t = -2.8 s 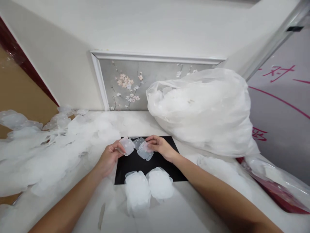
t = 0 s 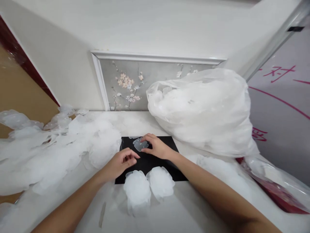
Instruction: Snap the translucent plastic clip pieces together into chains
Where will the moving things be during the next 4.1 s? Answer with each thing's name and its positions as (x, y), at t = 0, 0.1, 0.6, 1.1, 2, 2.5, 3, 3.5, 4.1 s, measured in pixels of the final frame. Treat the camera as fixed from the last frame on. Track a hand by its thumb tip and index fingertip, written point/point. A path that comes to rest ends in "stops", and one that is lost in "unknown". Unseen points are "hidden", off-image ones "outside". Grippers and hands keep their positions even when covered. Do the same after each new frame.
stack of translucent plastic clips: (138, 190) (138, 190) (138, 190) (138, 190) (138, 190) (138, 190) (138, 190) (137, 193) (146, 140)
stack of translucent plastic clips: (161, 183) (161, 183) (161, 183) (161, 183) (161, 183) (161, 183) (161, 183) (166, 191) (150, 144)
translucent plastic clip piece: (140, 144) (139, 144) (137, 139) (146, 151) (148, 147) (147, 144) (160, 166) hidden hidden
translucent plastic clip piece: hidden hidden (127, 146) (129, 152) (130, 150) (125, 151) (137, 181) hidden hidden
left hand: (137, 160)/(138, 159) (131, 150)/(133, 153) (128, 148)/(124, 138) (126, 142)/(131, 144) (123, 162)/(132, 142) (126, 142)/(126, 144) (142, 175)/(138, 172) (139, 192)/(138, 180) (120, 139)/(125, 135)
right hand: (141, 151)/(140, 144) (139, 150)/(135, 141) (132, 142)/(133, 142) (151, 134)/(143, 143) (156, 152)/(141, 142) (150, 137)/(150, 141) (155, 171)/(155, 163) (158, 195)/(156, 179) (146, 131)/(154, 129)

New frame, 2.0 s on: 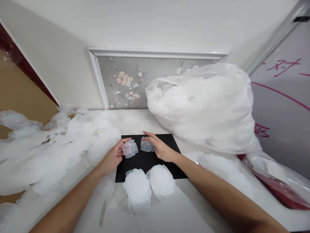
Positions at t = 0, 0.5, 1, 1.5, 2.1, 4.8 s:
stack of translucent plastic clips: (138, 189) (138, 189) (138, 189) (137, 192) (145, 139) hidden
stack of translucent plastic clips: (162, 181) (162, 181) (162, 181) (166, 190) (150, 142) hidden
translucent plastic clip piece: (148, 145) (147, 142) (160, 165) hidden hidden hidden
translucent plastic clip piece: (130, 149) (124, 150) (137, 180) hidden hidden hidden
left hand: (123, 161)/(132, 141) (125, 141)/(126, 143) (142, 174)/(138, 171) (139, 190)/(138, 179) (119, 138)/(124, 133) (101, 156)/(102, 140)
right hand: (156, 151)/(141, 141) (150, 136)/(150, 139) (155, 170)/(155, 161) (159, 193)/(156, 178) (146, 129)/(153, 127) (125, 138)/(118, 138)

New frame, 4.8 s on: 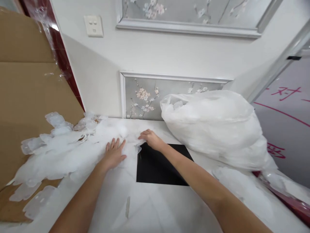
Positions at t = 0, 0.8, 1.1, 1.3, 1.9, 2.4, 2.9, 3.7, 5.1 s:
translucent plastic clip piece: hidden (145, 148) (144, 149) (153, 162) (154, 163) (154, 163) (154, 164) (153, 174) (151, 180)
translucent plastic clip piece: hidden (157, 147) (168, 155) (169, 157) (173, 165) (173, 164) (171, 166) (175, 177) (176, 181)
left hand: (123, 156)/(123, 141) (144, 146)/(144, 142) (147, 148)/(145, 142) (153, 160)/(156, 152) (157, 156)/(153, 154) (151, 167)/(160, 153) (151, 168)/(159, 148) (160, 168)/(160, 168) (151, 146)/(147, 149)
right hand: (144, 142)/(137, 142) (163, 148)/(158, 148) (174, 156)/(169, 155) (173, 152)/(170, 148) (175, 151)/(170, 149) (182, 164)/(170, 152) (179, 165)/(168, 159) (175, 171)/(174, 168) (168, 154)/(164, 145)

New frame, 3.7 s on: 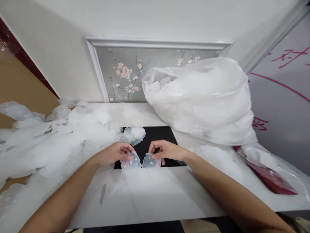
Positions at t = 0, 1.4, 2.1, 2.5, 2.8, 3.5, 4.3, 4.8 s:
translucent plastic clip piece: hidden (128, 143) (128, 142) (127, 141) (131, 140) (128, 137) (128, 143) (129, 163)
translucent plastic clip piece: hidden (142, 140) (144, 139) (144, 139) (143, 138) (146, 136) (146, 138) (149, 155)
left hand: (134, 158)/(136, 156) (126, 135)/(124, 137) (124, 146)/(129, 132) (123, 148)/(130, 138) (127, 144)/(129, 142) (125, 142)/(125, 145) (126, 136)/(122, 139) (131, 147)/(127, 151)
right hand: (150, 158)/(151, 155) (145, 140)/(143, 131) (154, 142)/(145, 129) (151, 141)/(144, 133) (146, 139)/(145, 138) (148, 132)/(147, 131) (150, 129)/(147, 133) (145, 141)/(147, 145)

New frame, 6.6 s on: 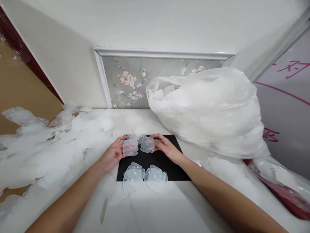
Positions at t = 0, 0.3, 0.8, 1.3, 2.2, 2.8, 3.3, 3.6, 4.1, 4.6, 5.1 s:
translucent plastic clip piece: (130, 148) (130, 148) (131, 147) (128, 143) (128, 146) (129, 150) (131, 151) (131, 151) (132, 152) (142, 147) (142, 148)
translucent plastic clip piece: (147, 145) (148, 145) (148, 143) (149, 144) (148, 145) (148, 149) (149, 150) (148, 150) (157, 174) stops
left hand: (121, 155)/(128, 138) (121, 159)/(131, 138) (131, 154)/(133, 139) (127, 141)/(128, 142) (126, 142)/(125, 142) (127, 139)/(127, 143) (124, 137)/(126, 144) (124, 137)/(126, 144) (130, 145)/(129, 144) (136, 149)/(136, 143) (137, 151)/(135, 143)
right hand: (153, 143)/(150, 138) (156, 149)/(147, 142) (152, 142)/(152, 144) (155, 138)/(153, 141) (151, 141)/(149, 142) (154, 138)/(148, 142) (155, 137)/(149, 142) (155, 137)/(149, 142) (149, 148)/(150, 156) (144, 146)/(148, 150) (144, 147)/(148, 150)

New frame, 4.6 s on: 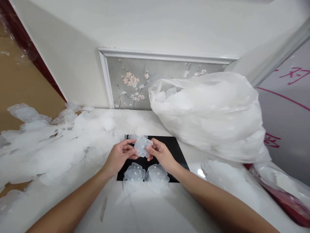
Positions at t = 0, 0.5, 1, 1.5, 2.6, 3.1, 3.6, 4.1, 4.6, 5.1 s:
translucent plastic clip piece: (143, 147) (143, 148) (143, 149) (154, 177) (154, 202) stops
translucent plastic clip piece: hidden hidden hidden (124, 142) (128, 143) (131, 144) (132, 144) (132, 145) stops
translucent plastic clip piece: hidden hidden hidden (136, 139) (146, 146) (148, 147) (149, 146) stops
left hand: (137, 149)/(137, 143) (138, 151)/(137, 143) (138, 152)/(137, 143) (123, 137)/(126, 140) (126, 142)/(124, 133) (126, 136)/(128, 133) (126, 142)/(128, 134) (127, 151)/(132, 136) (124, 153)/(134, 140) (126, 149)/(133, 148)
right hand: (145, 146)/(149, 150) (146, 147)/(150, 151) (145, 148)/(150, 151) (150, 177)/(147, 174) (152, 146)/(153, 139) (155, 145)/(153, 138) (158, 152)/(152, 139) (156, 151)/(150, 142) (155, 149)/(149, 141) (154, 147)/(150, 147)

